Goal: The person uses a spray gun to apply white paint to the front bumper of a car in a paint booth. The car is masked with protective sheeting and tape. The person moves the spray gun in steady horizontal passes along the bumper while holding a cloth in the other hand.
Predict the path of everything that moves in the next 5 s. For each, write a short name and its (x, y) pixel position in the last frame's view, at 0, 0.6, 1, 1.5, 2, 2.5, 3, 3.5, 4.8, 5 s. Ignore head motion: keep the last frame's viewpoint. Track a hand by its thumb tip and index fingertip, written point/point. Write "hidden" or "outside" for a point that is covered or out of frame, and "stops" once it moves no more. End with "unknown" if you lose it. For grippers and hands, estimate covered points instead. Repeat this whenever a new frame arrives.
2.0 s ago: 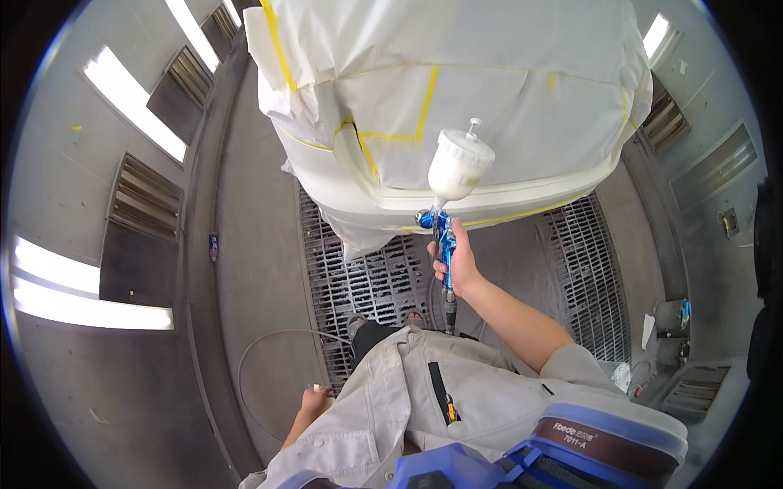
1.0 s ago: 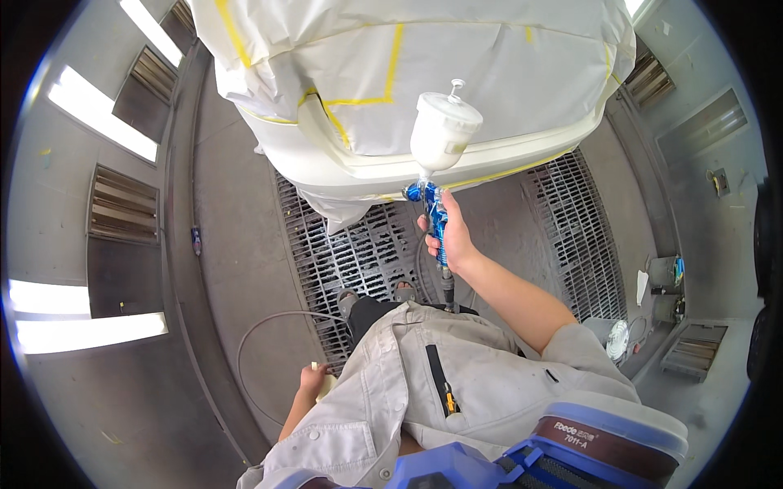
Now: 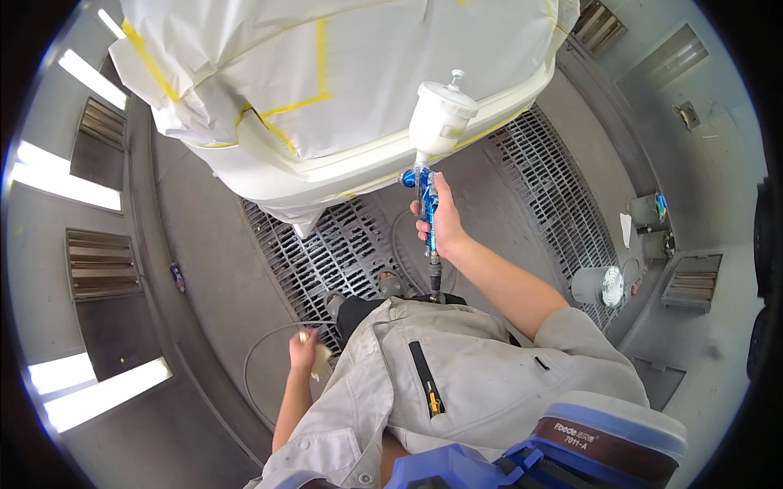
blue spray gun with white cup: (427, 171) (436, 181) (380, 182) (352, 180) (338, 178) (336, 181) (361, 196) (339, 216) (315, 228) (320, 221)
pale yellow cloth: (321, 358) (403, 298) (379, 301) (363, 296) (356, 279) (349, 278) (359, 307) (328, 329) (270, 427) (274, 415)
left hand: (317, 331)/(318, 335) (420, 264)/(427, 266) (384, 267)/(391, 270) (362, 260)/(371, 266) (349, 245)/(356, 249) (348, 246)/(354, 252) (368, 278)/(370, 276) (339, 302)/(344, 300) (265, 410)/(267, 415) (271, 395)/(271, 398)
right hand: (441, 175)/(417, 190) (455, 183)/(424, 198) (397, 178)/(370, 203) (364, 180)/(343, 199) (349, 173)/(332, 193) (347, 175)/(332, 195) (377, 196)/(351, 222) (348, 226)/(325, 243) (322, 234)/(310, 241) (331, 226)/(314, 237)

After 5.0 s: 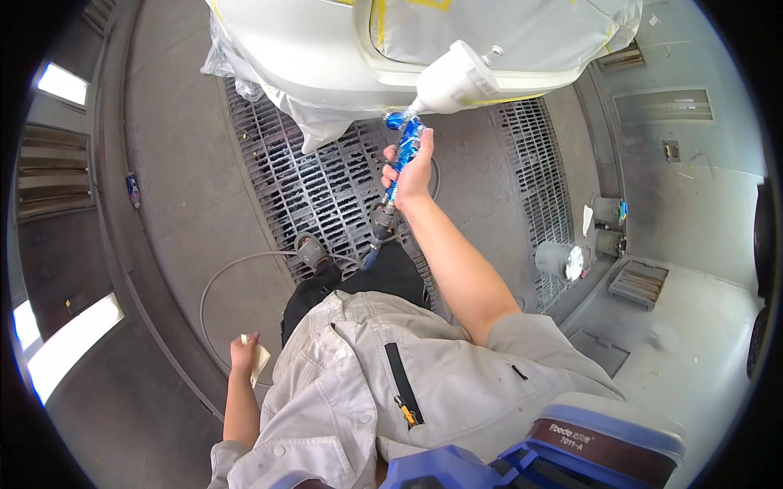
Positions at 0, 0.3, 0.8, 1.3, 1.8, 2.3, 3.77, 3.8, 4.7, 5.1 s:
blue spray gun with white cup: (415, 122) (434, 112) (460, 77) (476, 73) (520, 102) (483, 122) (464, 88) (464, 88) (487, 107) (448, 92)
pale yellow cloth: (259, 361) (257, 343) (298, 359) (330, 377) (325, 349) (327, 374) (432, 163) (441, 162) (451, 171) (438, 152)
left hand: (256, 336)/(254, 339) (253, 314)/(251, 319) (290, 330)/(287, 334) (320, 350)/(316, 354) (321, 317)/(315, 323) (322, 344)/(322, 352) (414, 149)/(436, 137) (413, 148)/(441, 130) (297, 350)/(310, 317) (312, 398)/(307, 376)
right hand: (432, 130)/(395, 138) (458, 119)/(418, 142) (476, 79)/(447, 96) (488, 73)/(463, 89) (535, 110)/(509, 121) (500, 127)/(479, 149) (482, 96)/(445, 111) (482, 96)/(443, 113) (462, 121)/(461, 128) (439, 111)/(436, 119)

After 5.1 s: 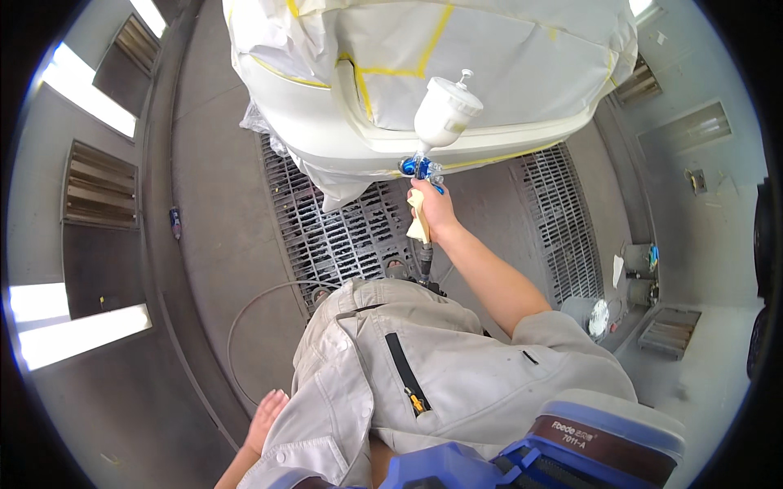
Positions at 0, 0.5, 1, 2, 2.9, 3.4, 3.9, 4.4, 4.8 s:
blue spray gun with white cup: (425, 160) (421, 145) (428, 146) (412, 195) (408, 177) (408, 161) (413, 165) (427, 174) (434, 176)
pale yellow cloth: (417, 218) (423, 204) (430, 207) (390, 255) (402, 235) (405, 215) (418, 223) (435, 233) (434, 237)
left hand: (292, 421)/(290, 400) (363, 396)/(363, 381) (364, 405)/(368, 392) (264, 416)/(263, 404) (321, 421)/(320, 409) (350, 421)/(347, 411) (359, 408)/(357, 397) (357, 380)/(358, 367) (349, 384)/(349, 370)
right hand: (416, 179)/(415, 186) (416, 169)/(415, 174) (424, 168)/(421, 177) (400, 215)/(394, 224) (401, 195)/(400, 204) (402, 181)/(400, 184) (410, 190)/(408, 174) (424, 203)/(426, 178) (427, 207)/(431, 181)

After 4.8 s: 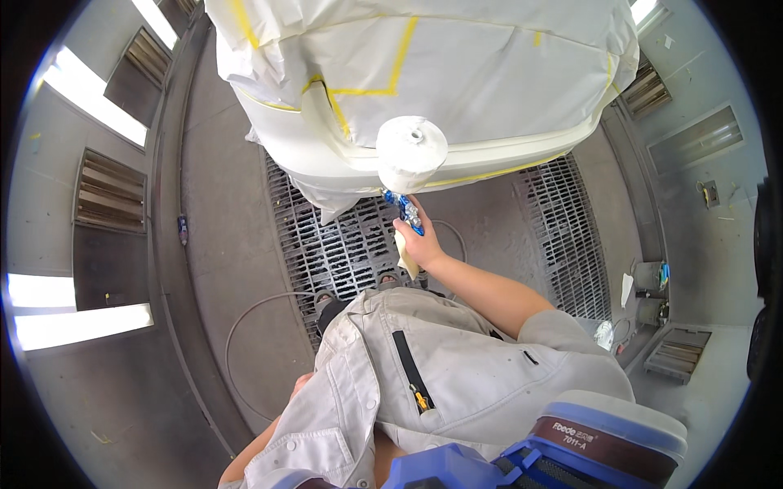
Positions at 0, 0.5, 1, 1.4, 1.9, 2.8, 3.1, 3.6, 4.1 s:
blue spray gun with white cup: (406, 191) (391, 205) (387, 218) (382, 222) (371, 220) (381, 219) (383, 209) (386, 195) (398, 188)
pale yellow cloth: (405, 253) (379, 266) (363, 273) (356, 275) (347, 277) (355, 271) (359, 263) (372, 256) (395, 250)
left hand: (321, 392)/(320, 378) (284, 395)/(280, 380) (256, 389)/(251, 374) (252, 395)/(244, 380) (241, 394)/(236, 381) (236, 383)/(226, 370) (241, 384)/(233, 373) (267, 385)/(263, 373) (279, 349)/(283, 329)
right hand: (396, 222)/(404, 196) (377, 233)/(387, 208) (371, 238)/(369, 245) (364, 243)/(362, 247) (353, 245)/(350, 250) (362, 238)/(360, 245) (367, 230)/(363, 237) (371, 222)/(372, 221) (389, 220)/(393, 199)

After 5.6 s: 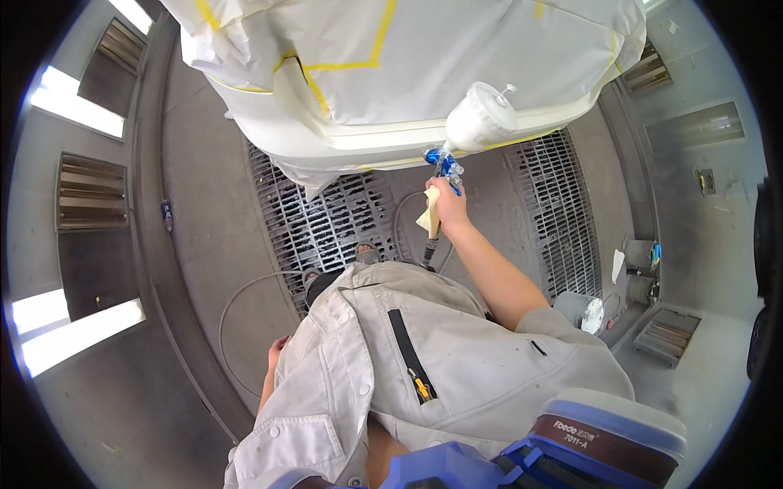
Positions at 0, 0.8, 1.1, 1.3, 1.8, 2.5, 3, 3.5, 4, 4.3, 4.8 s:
blue spray gun with white cup: (449, 155) (426, 155) (424, 155) (425, 154) (421, 153) (410, 151) (420, 156) (414, 173) (404, 199) (382, 220) (383, 221)
pale yellow cloth: (429, 213) (417, 218) (416, 219) (413, 218) (412, 217) (406, 218) (404, 223) (389, 238) (374, 261) (357, 282) (355, 280)
left hand: (292, 338)/(288, 337) (289, 338)/(290, 346) (289, 340)/(291, 345) (296, 346)/(294, 349) (296, 344)/(294, 354) (297, 348)/(295, 348) (277, 335)/(278, 335) (253, 328)/(255, 340) (255, 335)/(254, 343) (253, 349)/(249, 354) (235, 348)/(230, 351)
right hand: (433, 178)/(431, 184) (415, 185)/(415, 183) (413, 185)/(413, 185) (413, 183)/(412, 185) (408, 183)/(408, 182) (401, 181)/(403, 181) (403, 184)/(405, 184) (395, 198)/(393, 203) (382, 226)/(379, 230) (363, 246)/(361, 251) (362, 246)/(358, 251)

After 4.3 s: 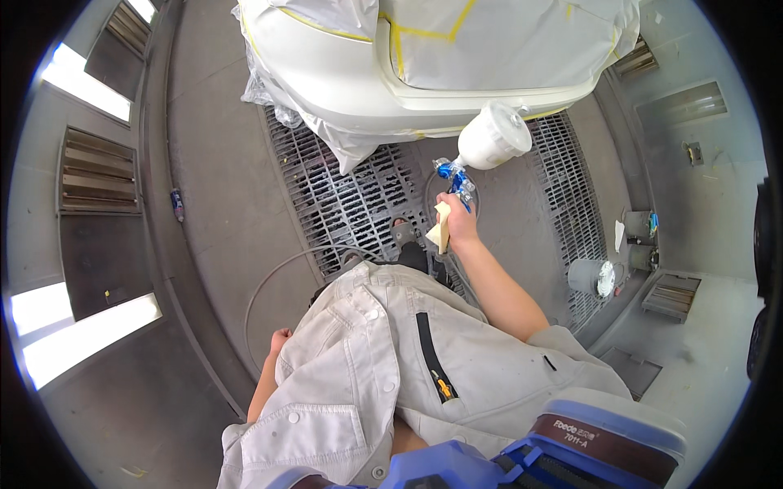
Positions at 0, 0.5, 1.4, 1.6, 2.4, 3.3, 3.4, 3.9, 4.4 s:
blue spray gun with white cup: (462, 169) (470, 166) (484, 129) (483, 127) (454, 146) (450, 153) (448, 153) (462, 151) (483, 143)
pale yellow cloth: (439, 229) (442, 224) (473, 186) (475, 185) (445, 200) (437, 210) (437, 211) (448, 212) (472, 200)
left hand: (293, 333)/(290, 339) (280, 331)/(275, 334) (325, 304)/(320, 307) (349, 324)/(344, 329) (315, 332)/(317, 340) (309, 342)/(311, 348) (311, 341)/(313, 347) (314, 335)/(313, 340) (317, 313)/(315, 319)
right hand: (445, 193)/(442, 199) (450, 190)/(444, 196) (473, 154)/(468, 161) (473, 152)/(468, 160) (444, 169)/(440, 174) (438, 178)/(433, 185) (438, 179)/(432, 186) (450, 177)/(445, 185) (473, 168)/(469, 174)

